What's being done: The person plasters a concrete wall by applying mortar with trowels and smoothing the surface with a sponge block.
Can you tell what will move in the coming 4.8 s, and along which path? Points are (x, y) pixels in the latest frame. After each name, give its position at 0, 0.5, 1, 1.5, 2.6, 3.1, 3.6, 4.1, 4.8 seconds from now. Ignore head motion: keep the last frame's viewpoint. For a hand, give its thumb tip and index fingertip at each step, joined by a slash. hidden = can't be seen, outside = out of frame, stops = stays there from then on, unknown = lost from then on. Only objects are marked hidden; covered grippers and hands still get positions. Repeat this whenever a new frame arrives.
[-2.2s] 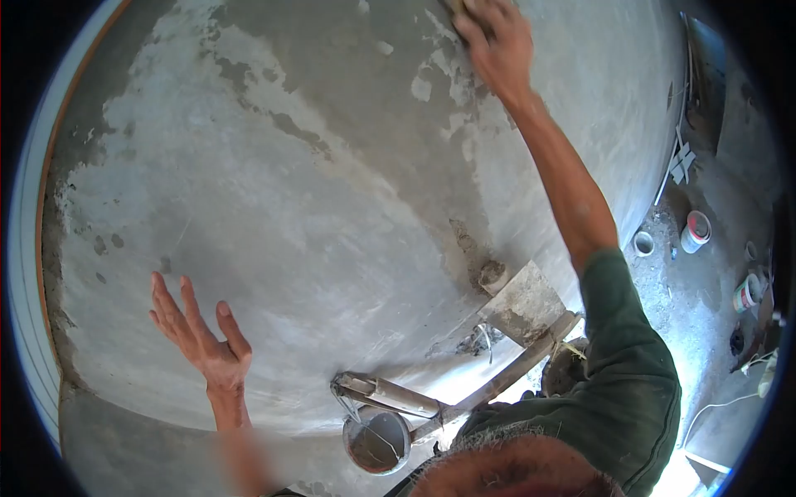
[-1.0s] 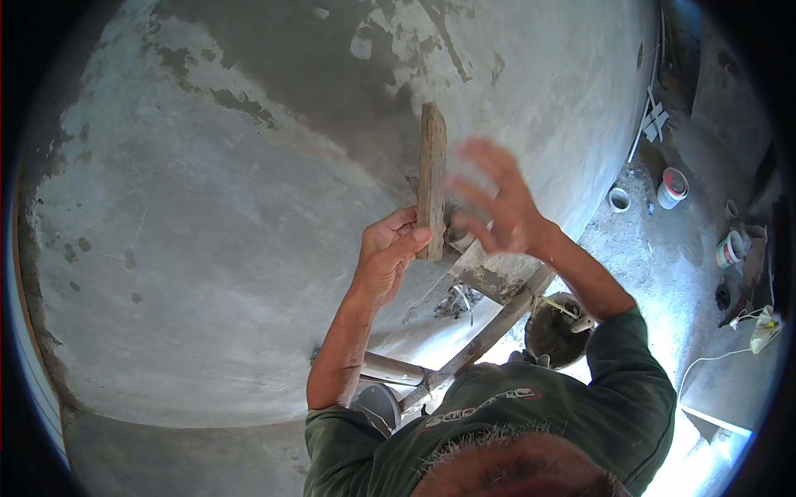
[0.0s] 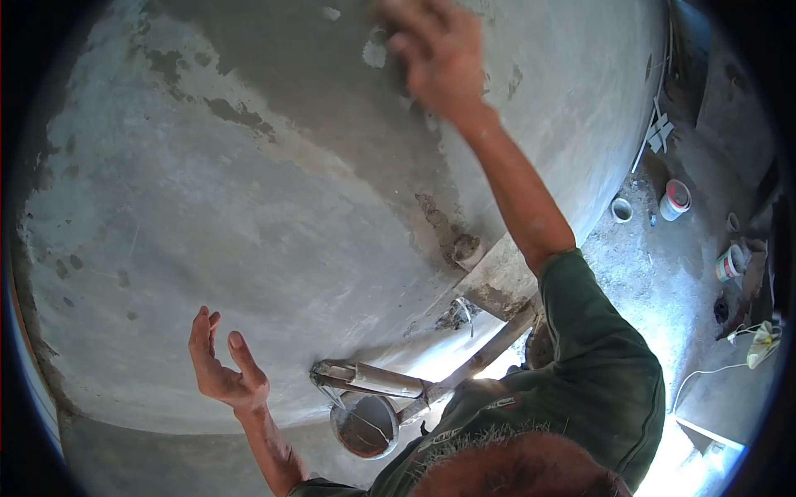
rectangular wooden plastering float: (403, 31) (441, 33) (361, 23) outside hidden (423, 128) hidden hidden (432, 304)
left hand: (229, 329)/(202, 310) (214, 362)/(192, 344) (216, 353)/(190, 336) (205, 369)/(180, 350) (246, 359)/(225, 341) (258, 357)/(233, 338) (258, 368)/(240, 348) unknown
right hand: (399, 55)/(390, 28) (417, 55)/(398, 33) (357, 34)/(330, 16) outside (450, 110)/(437, 91) (428, 140)/(407, 122) (450, 169)/(438, 155) unknown

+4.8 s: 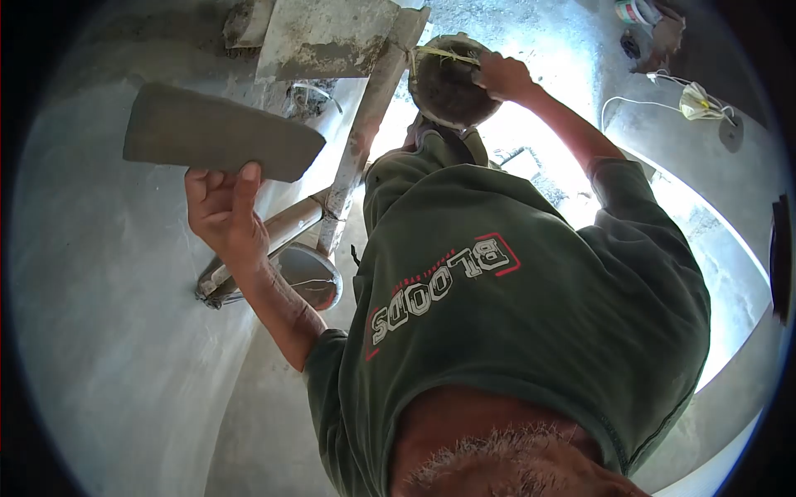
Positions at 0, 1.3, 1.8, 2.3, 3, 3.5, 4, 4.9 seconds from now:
rectangular wooden plastering float: (221, 132) (237, 129) (195, 235) (221, 255) (147, 273) (161, 266) (144, 352) (149, 354)
steel trowel with wooden handle: (473, 77) outside (231, 114) (164, 246) (141, 261) (112, 231) hidden hidden
left hand: (252, 160)/(223, 144) (230, 172)/(216, 127) (182, 269)/(153, 206) (208, 294)/(178, 228) (175, 309)/(139, 268) (187, 305)/(145, 262) (179, 378)/(141, 357) (181, 378)/(147, 360)
right hand: (486, 80)/(487, 69) (493, 108)/(487, 52) (407, 46)/(364, 29) (340, 95)/(316, 109) (358, 4)/outside outside unknown

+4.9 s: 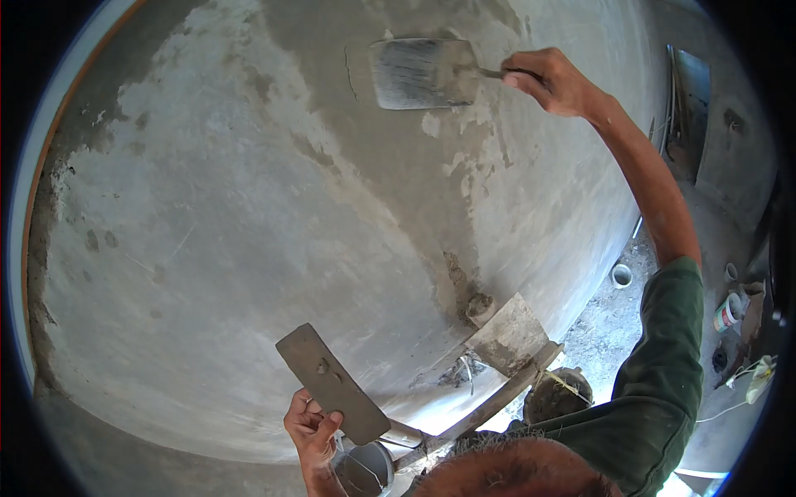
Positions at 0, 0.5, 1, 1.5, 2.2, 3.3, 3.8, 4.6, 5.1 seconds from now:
rectangular wooden plastering float: (332, 384) (343, 381) (334, 387) (335, 393) (328, 381) (307, 405) (249, 430) (248, 443) (302, 447)
steel trowel with wooden handle: (438, 73) (410, 72) (485, 174) (472, 141) (449, 269) (314, 331) (347, 387) (341, 411) (303, 392)
left hand: (336, 409)/(319, 383) (347, 409)/(330, 379) (339, 413)/(321, 385) (340, 419)/(323, 390) (333, 406)/(315, 380) (327, 424)/(298, 406) (270, 442)/(248, 430) (259, 459)/(239, 440) (311, 467)/(292, 445)
right hand: (507, 77)/(509, 73) (478, 86)/(492, 111) (539, 193)/(542, 190) (529, 149)/(527, 139) (516, 278)/(508, 282) (381, 354)/(370, 342) (400, 390)/(384, 385) (389, 427)/(380, 414) (355, 404)/(339, 392)

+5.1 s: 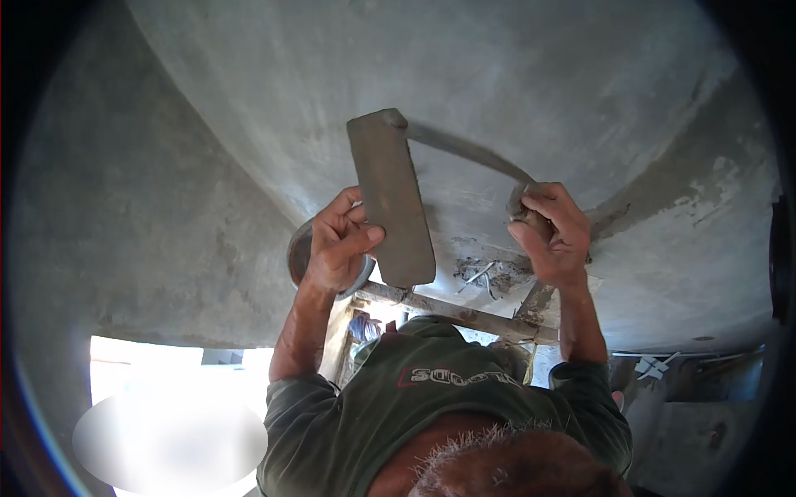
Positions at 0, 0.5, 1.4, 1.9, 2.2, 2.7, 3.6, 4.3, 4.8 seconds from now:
rectangular wooden plastering float: (392, 199) (374, 230) (341, 185) (359, 172) (380, 176) (394, 173) (391, 176) (405, 169) (429, 162)
steel trowel with wooden handle: (479, 155) (445, 214) (468, 168) (455, 154) (445, 121) hidden hidden hidden hidden
left hand: (377, 228)/(378, 186) (345, 255)/(365, 213) (332, 211)/(333, 177) (356, 201)/(343, 158) (377, 213)/(362, 163) (392, 210)/(380, 166) (387, 212)/(378, 170) (398, 204)/(391, 160) (421, 197)/(414, 155)
right hand: (515, 219)/(522, 195) (519, 227)/(508, 231) (505, 214)/(510, 200) (507, 195)/(515, 177) (501, 170)/(512, 155) (632, 11)/(633, 6) unknown

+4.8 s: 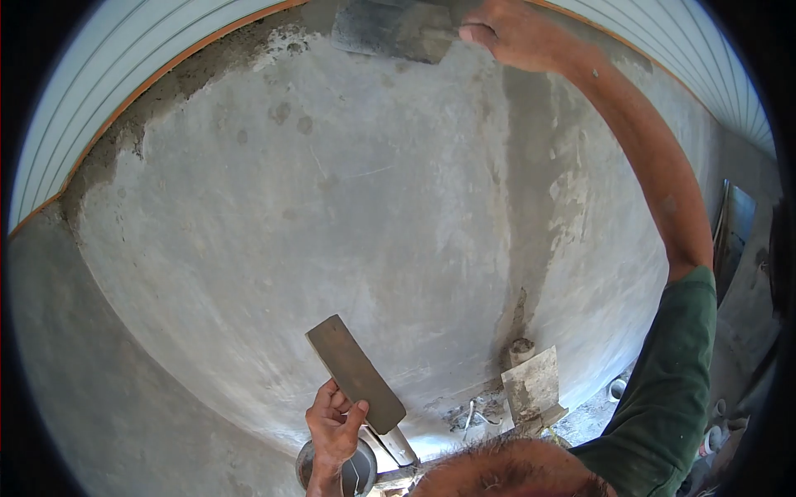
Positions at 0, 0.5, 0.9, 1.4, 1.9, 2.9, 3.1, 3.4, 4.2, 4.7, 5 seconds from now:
rectangular wooden plastering float: (356, 374) (343, 385) (352, 378) (348, 377) (387, 386) (346, 351) (354, 351) (381, 357) (357, 360) (346, 365) (354, 362)
steel trowel with wooden handle: (405, 30) (373, 61) (372, 35) (471, 60) (392, 341) (407, 303) (393, 293) (396, 205) (403, 101) (425, 79) (355, 42)
left hand: (362, 398)/(345, 374) (351, 411)/(331, 385) (361, 404)/(342, 377) (357, 404)/(337, 375) (368, 394)/(366, 368) (363, 379)/(332, 346) (378, 379)/(344, 346) (400, 390)/(366, 357) (377, 388)/(347, 360) (365, 390)/(336, 364) (372, 391)/(342, 363)
right hand: (465, 32)/(478, 34) (445, 65)/(455, 63) (431, 38)/(447, 37) (526, 76)/(538, 84) (459, 332)/(460, 329) (461, 318)/(461, 309) (449, 312)/(450, 302) (455, 245)/(456, 233) (451, 115)/(463, 129) (480, 96)/(494, 113) (423, 36)/(449, 48)

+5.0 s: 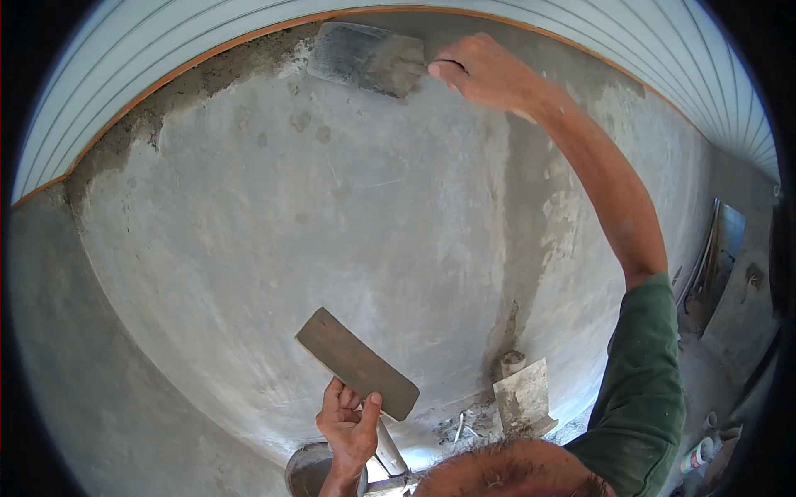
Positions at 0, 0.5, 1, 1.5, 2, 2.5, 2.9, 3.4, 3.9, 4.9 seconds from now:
rectangular wooden plastering float: (357, 364) (329, 375) (297, 438) (424, 387) (500, 372) (562, 242) (563, 161) (578, 153) (559, 159) (571, 173)
steel trowel with wooden handle: (378, 61) (480, 102) (558, 438) (540, 458) hidden hidden hidden hidden hidden hidden
left hand: (374, 392)/(345, 365) (347, 403)/(315, 381) (311, 449)/(291, 432) (427, 407)/(418, 388) (490, 391)/(493, 373) (369, 273)/(357, 241) (330, 229)/(308, 190) (324, 222)/(307, 186) (318, 222)/(302, 188) (313, 220)/(297, 186)
right hand: (439, 62)/(461, 74) (523, 123)/(530, 137) (583, 428)/(587, 429) (548, 457)/(548, 456) (519, 358)/(502, 352) (557, 256)/(569, 236) (562, 167)/(564, 148) (570, 161)/(566, 138) (562, 159)/(543, 139) (568, 180)/(553, 164)

